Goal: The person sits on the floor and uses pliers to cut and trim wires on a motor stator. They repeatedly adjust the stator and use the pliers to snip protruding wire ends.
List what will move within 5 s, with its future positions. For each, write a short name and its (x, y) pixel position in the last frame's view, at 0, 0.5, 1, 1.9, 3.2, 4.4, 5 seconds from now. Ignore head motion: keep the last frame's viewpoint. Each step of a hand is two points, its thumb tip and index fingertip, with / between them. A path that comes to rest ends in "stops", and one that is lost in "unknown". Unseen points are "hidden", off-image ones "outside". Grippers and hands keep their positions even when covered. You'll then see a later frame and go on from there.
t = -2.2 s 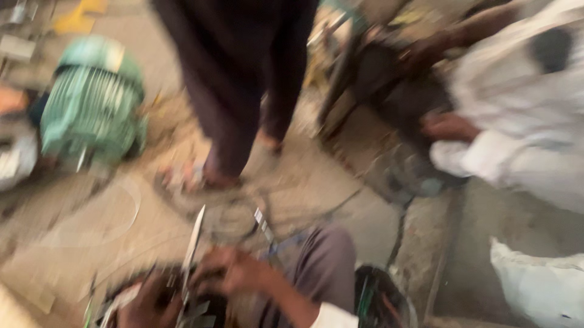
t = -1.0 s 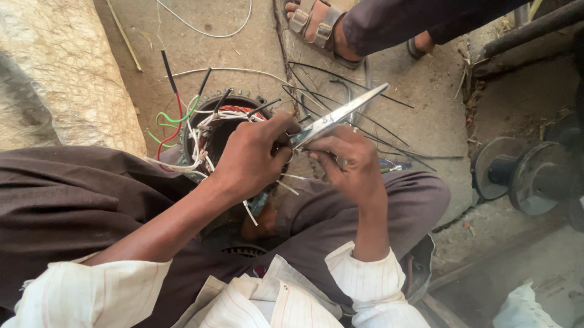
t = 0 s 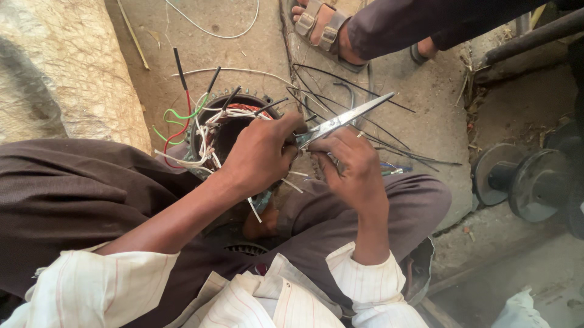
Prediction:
metal scissors: (330, 126) (332, 126) (328, 127) (327, 124) (327, 122) (328, 120) (317, 114)
long black insulation sleeve: (401, 156) (410, 160) (409, 161) (409, 173) (421, 176) (421, 176) (409, 164)
left hand: (295, 149)/(301, 129) (291, 146)/(299, 127) (285, 148)/(293, 129) (284, 142)/(295, 127) (286, 140)/(295, 123) (288, 137)/(297, 121) (289, 143)/(292, 124)

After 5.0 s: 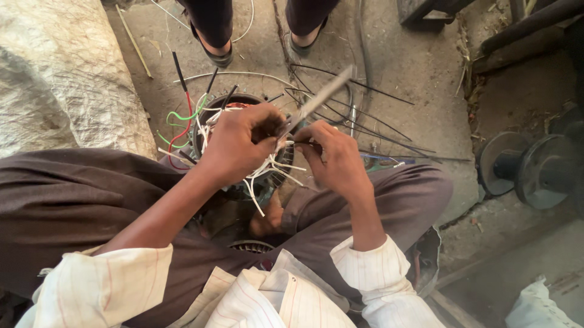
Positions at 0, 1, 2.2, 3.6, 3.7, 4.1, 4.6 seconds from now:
metal scissors: (306, 111) (315, 128) (319, 124) (312, 124) (311, 122) (313, 125) (311, 119)

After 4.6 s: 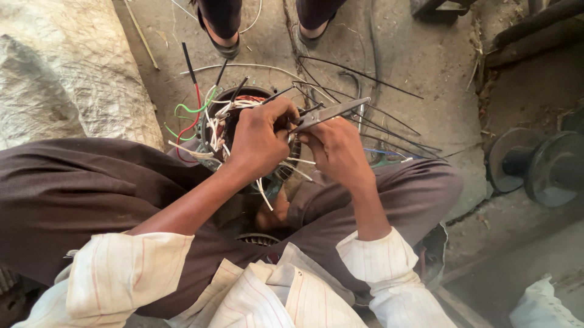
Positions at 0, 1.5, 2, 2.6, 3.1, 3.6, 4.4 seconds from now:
metal scissors: (318, 117) (319, 129) (319, 128) (319, 126) (300, 114) (304, 196) (311, 147)
long black insulation sleeve: hidden hidden hidden (406, 163) (418, 149) (442, 158) (428, 160)
left hand: (281, 131)/(291, 117) (285, 129)/(295, 119) (285, 129)/(295, 118) (284, 128)/(295, 117) (303, 155)/(306, 132) (320, 228)/(302, 178) (308, 194)/(304, 143)
right hand: (302, 137)/(302, 131) (304, 135)/(306, 131) (300, 137)/(298, 130) (304, 139)/(304, 132) (317, 133)/(322, 126) (320, 137)/(320, 130) (324, 140)/(323, 133)

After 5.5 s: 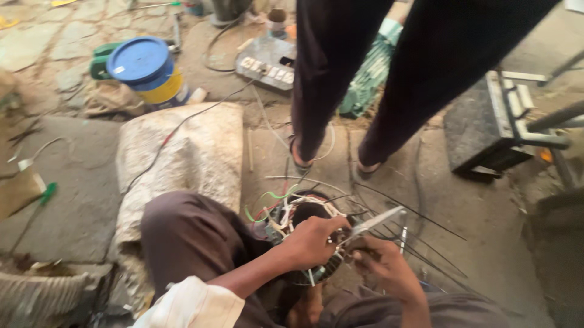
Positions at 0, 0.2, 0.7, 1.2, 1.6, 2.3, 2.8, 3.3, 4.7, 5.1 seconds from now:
metal scissors: (362, 228) (350, 225) (336, 225) (336, 225) (333, 231) (345, 215) (354, 222) (353, 224) (355, 244) (354, 241)
long black insulation sleeve: hidden hidden (463, 315) (459, 300) (447, 287) (426, 265) (420, 258) (426, 260) (417, 258) (415, 259)
left hand: (333, 244)/(347, 227) (332, 241)/(343, 225) (334, 248)/(337, 233) (330, 244)/(334, 230) (333, 243)/(332, 230) (335, 235)/(337, 217) (334, 236)/(342, 221) (329, 233)/(336, 221) (326, 235)/(334, 227) (324, 233)/(332, 225)
right hand: (352, 256)/(348, 253) (341, 252)/(339, 246) (343, 253)/(344, 244) (353, 253)/(354, 245) (353, 250)/(344, 239) (351, 247)/(349, 237) (350, 246)/(346, 238) (348, 245)/(348, 239) (346, 244)/(342, 236) (344, 243)/(344, 233)

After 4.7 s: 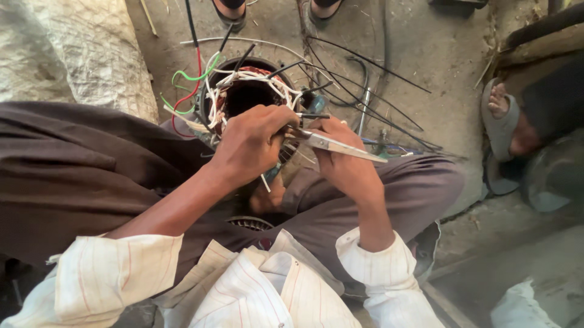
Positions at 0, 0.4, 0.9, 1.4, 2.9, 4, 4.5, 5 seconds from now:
metal scissors: (321, 142) (319, 139) (322, 138) (321, 136) (320, 137) (321, 132) (326, 135) (274, 142)
long black insulation sleeve: (401, 153) (398, 154) (394, 156) (393, 152) (390, 152) (391, 151) (403, 153) (413, 153)
left hand: (280, 134)/(290, 122) (277, 132)/(288, 120) (278, 131)/(287, 120) (278, 131)/(289, 119) (276, 131)/(288, 119) (276, 127)/(290, 114) (282, 127)/(295, 117) (303, 184)/(305, 149)
right hand: (309, 142)/(303, 132) (306, 140)/(305, 127) (305, 143)/(305, 130) (306, 141)/(306, 131) (304, 139)/(305, 128) (298, 139)/(295, 129) (303, 135)/(307, 127) (315, 138)/(321, 128)

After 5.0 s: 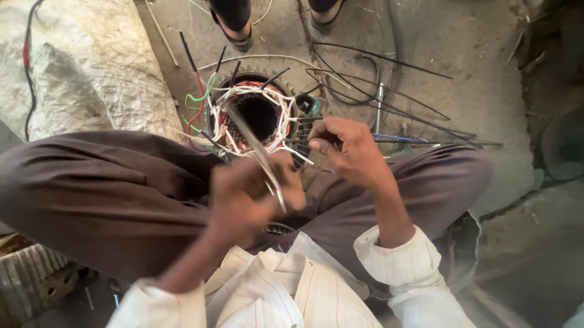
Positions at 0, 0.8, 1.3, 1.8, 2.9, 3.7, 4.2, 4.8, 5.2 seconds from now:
metal scissors: (261, 155) (303, 154) (307, 163) (301, 180) (330, 179) (319, 169) (319, 167) (324, 170) (328, 161)
long black insulation sleeve: (411, 142) (416, 145) (411, 145) hidden (425, 174) (411, 171) (413, 175) (403, 157) (396, 145)
left hand: (296, 190)/(291, 157) (314, 213)/(291, 152) (302, 211)/(299, 157) (297, 208)/(295, 155) (302, 176)/(309, 160) (281, 162)/(295, 148) (290, 167)/(298, 150) (290, 159)/(301, 145) (285, 157)/(297, 140)
right hand: (309, 144)/(314, 133) (316, 147)/(313, 140) (316, 150)/(318, 139) (316, 141)/(319, 131) (304, 166)/(301, 160) (303, 169)/(305, 160) (310, 164)/(310, 157) (308, 165)/(311, 159) (316, 157)/(314, 149)

